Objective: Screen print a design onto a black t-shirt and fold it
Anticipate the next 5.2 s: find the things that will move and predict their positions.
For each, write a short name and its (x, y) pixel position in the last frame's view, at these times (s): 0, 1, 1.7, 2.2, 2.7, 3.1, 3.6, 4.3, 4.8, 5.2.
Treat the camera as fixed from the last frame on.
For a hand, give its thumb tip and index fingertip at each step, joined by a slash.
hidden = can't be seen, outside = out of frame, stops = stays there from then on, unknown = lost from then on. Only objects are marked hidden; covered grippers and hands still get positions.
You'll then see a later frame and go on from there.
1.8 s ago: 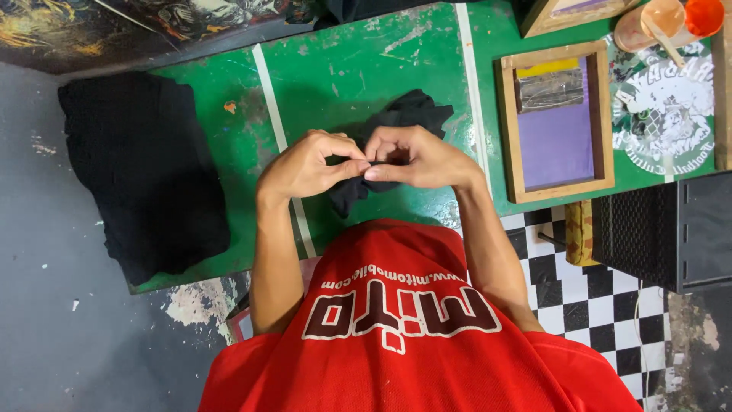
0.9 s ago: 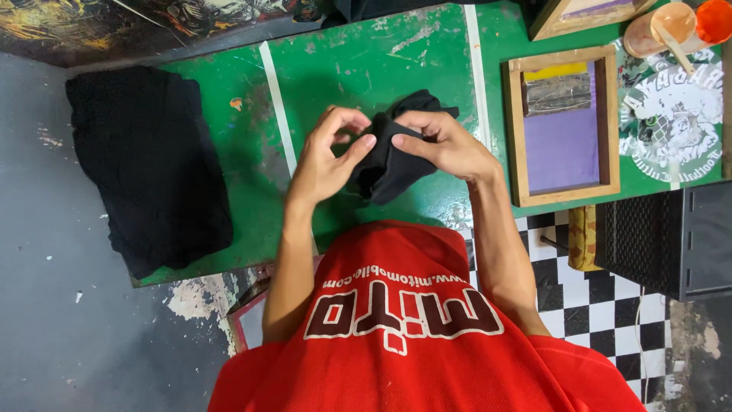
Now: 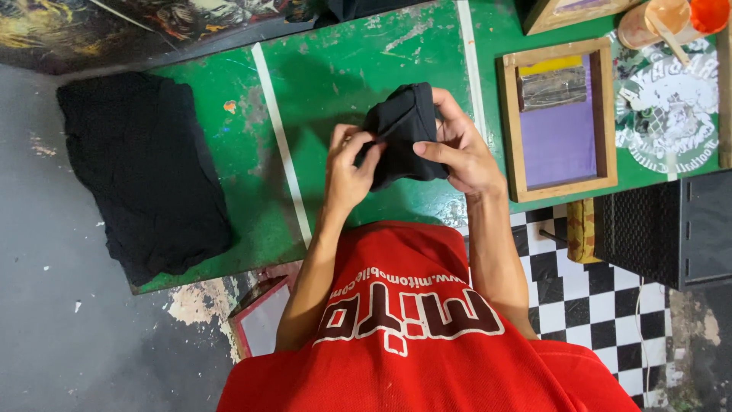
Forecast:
black t-shirt: (403, 133) (388, 109) (393, 121) (392, 122) (386, 129) (386, 134) (390, 126) (392, 138) stops
left hand: (379, 144)/(376, 139) (309, 135)/(341, 115) (348, 149)/(337, 135) (369, 148)/(330, 141) (331, 155)/(321, 143) (305, 162)/(292, 152) (317, 185)/(323, 155) (325, 169)/(331, 162) (358, 181)/(355, 153) (332, 174)/(333, 157)
right hand: (413, 148)/(414, 96) (481, 82)/(424, 67) (404, 136)/(399, 132) (376, 150)/(395, 137) (384, 153)/(401, 135) (412, 155)/(426, 149) (431, 171)/(432, 143) (431, 135)/(388, 151) (362, 188)/(376, 157) (385, 171)/(397, 158)

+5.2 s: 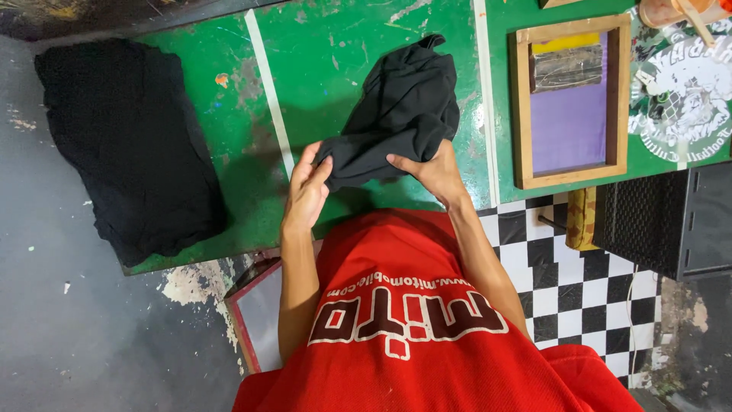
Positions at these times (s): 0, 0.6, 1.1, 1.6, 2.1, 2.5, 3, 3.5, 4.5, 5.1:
black t-shirt: (397, 117) (399, 116) (403, 107) (400, 110) (398, 96) (396, 108) (406, 99) (402, 108) (354, 134) (383, 122)
left hand: (330, 159)/(331, 141) (333, 189)/(334, 159) (391, 169)/(390, 156) (360, 165)/(364, 159) (365, 150)/(366, 153) (334, 140)/(346, 127) (376, 149)/(373, 147) (337, 146)/(335, 144) (250, 165)/(273, 142) (408, 190)/(383, 140)
right hand: (385, 157)/(399, 144) (413, 143)/(414, 136) (391, 170)/(384, 168) (420, 146)/(414, 152) (381, 144)/(382, 133) (467, 100)/(469, 95) (384, 142)/(405, 115) (421, 123)/(424, 114) (414, 131)/(414, 122) (438, 88)/(423, 91)

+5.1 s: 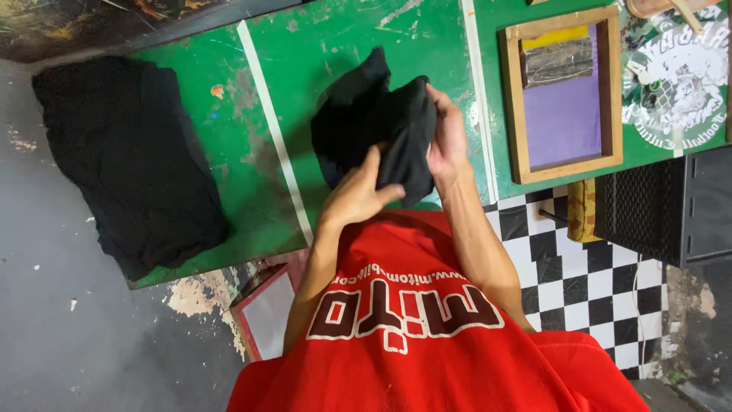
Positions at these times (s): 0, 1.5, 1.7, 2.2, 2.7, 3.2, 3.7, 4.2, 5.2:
black t-shirt: (375, 126) (365, 112) (364, 112) (367, 121) (369, 131) (377, 129) (391, 142) (391, 127) (388, 127)
left hand: (404, 191)/(377, 144) (363, 146)/(353, 146) (367, 150)/(356, 152) (358, 136)/(351, 140) (361, 161)/(364, 162) (384, 169)/(380, 178) (420, 192)/(420, 126) (385, 169)/(388, 159) (346, 163)/(336, 169)
right hand: (427, 89)/(413, 93) (376, 154)/(376, 147) (391, 144)/(386, 146) (381, 166)/(378, 170) (395, 185)/(396, 190) (405, 178)/(405, 185) (425, 177)/(425, 179) (450, 173)/(457, 182) (441, 172)/(448, 184)

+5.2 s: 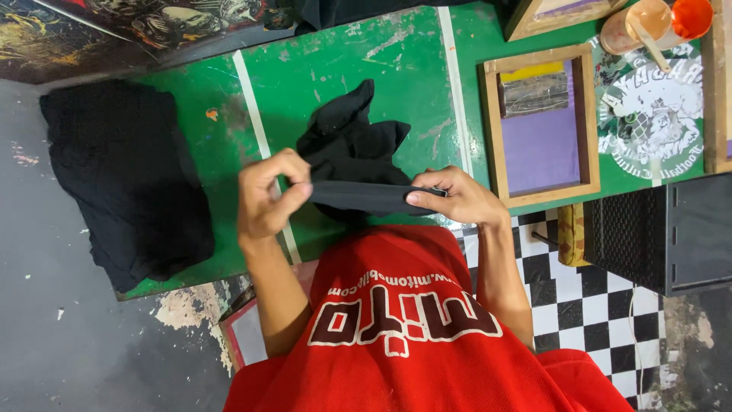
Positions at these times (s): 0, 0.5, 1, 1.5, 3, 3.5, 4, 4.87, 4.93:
black t-shirt: (357, 154) (351, 151) (348, 150) (344, 142) (356, 166) (352, 157) (359, 173) (350, 173) (349, 171)
left hand: (314, 187)/(305, 193) (333, 192)/(323, 195) (327, 194)/(317, 205) (350, 203)/(348, 202) (325, 233)/(311, 238) (357, 225)/(340, 228) (349, 236)/(336, 248) (350, 219)/(332, 236) (351, 220)/(330, 237)
right hand: (408, 197)/(416, 209) (390, 188)/(395, 200) (416, 162)/(414, 173) (357, 201)/(359, 200) (450, 161)/(452, 162) (360, 229)/(350, 191) (442, 169)/(448, 172) (389, 210)/(395, 204) (401, 204)/(409, 199)

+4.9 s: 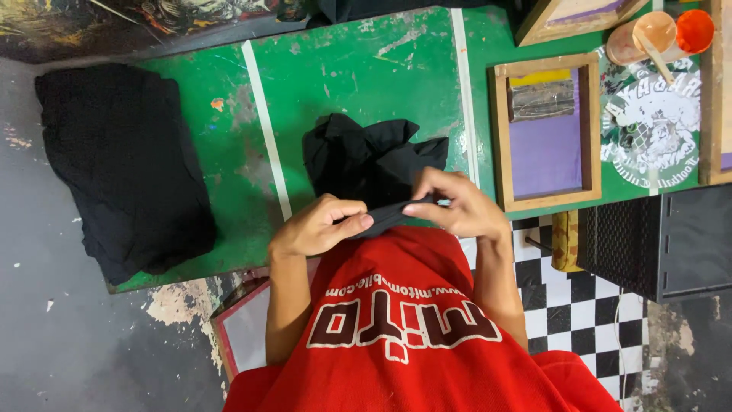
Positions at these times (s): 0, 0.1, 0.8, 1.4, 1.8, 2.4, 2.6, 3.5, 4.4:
black t-shirt: (371, 169) (370, 167) (359, 167) (379, 199) (366, 192) (391, 214) (427, 181) (432, 173) (403, 245)
left hand: (369, 215)/(349, 232) (369, 217)/(347, 233) (372, 224)/(354, 241) (355, 250)/(335, 268) (365, 251)/(358, 268) (317, 293)/(296, 300) (284, 247)/(277, 269) (366, 226)/(358, 221) (311, 268)/(324, 232)
right hand: (408, 208)/(414, 203) (420, 203)/(428, 198) (364, 243)/(368, 223) (510, 170)/(519, 180) (384, 270)/(368, 213) (554, 177)/(550, 192) (584, 174)/(582, 197) (381, 173)/(384, 142) (470, 249)/(497, 254)

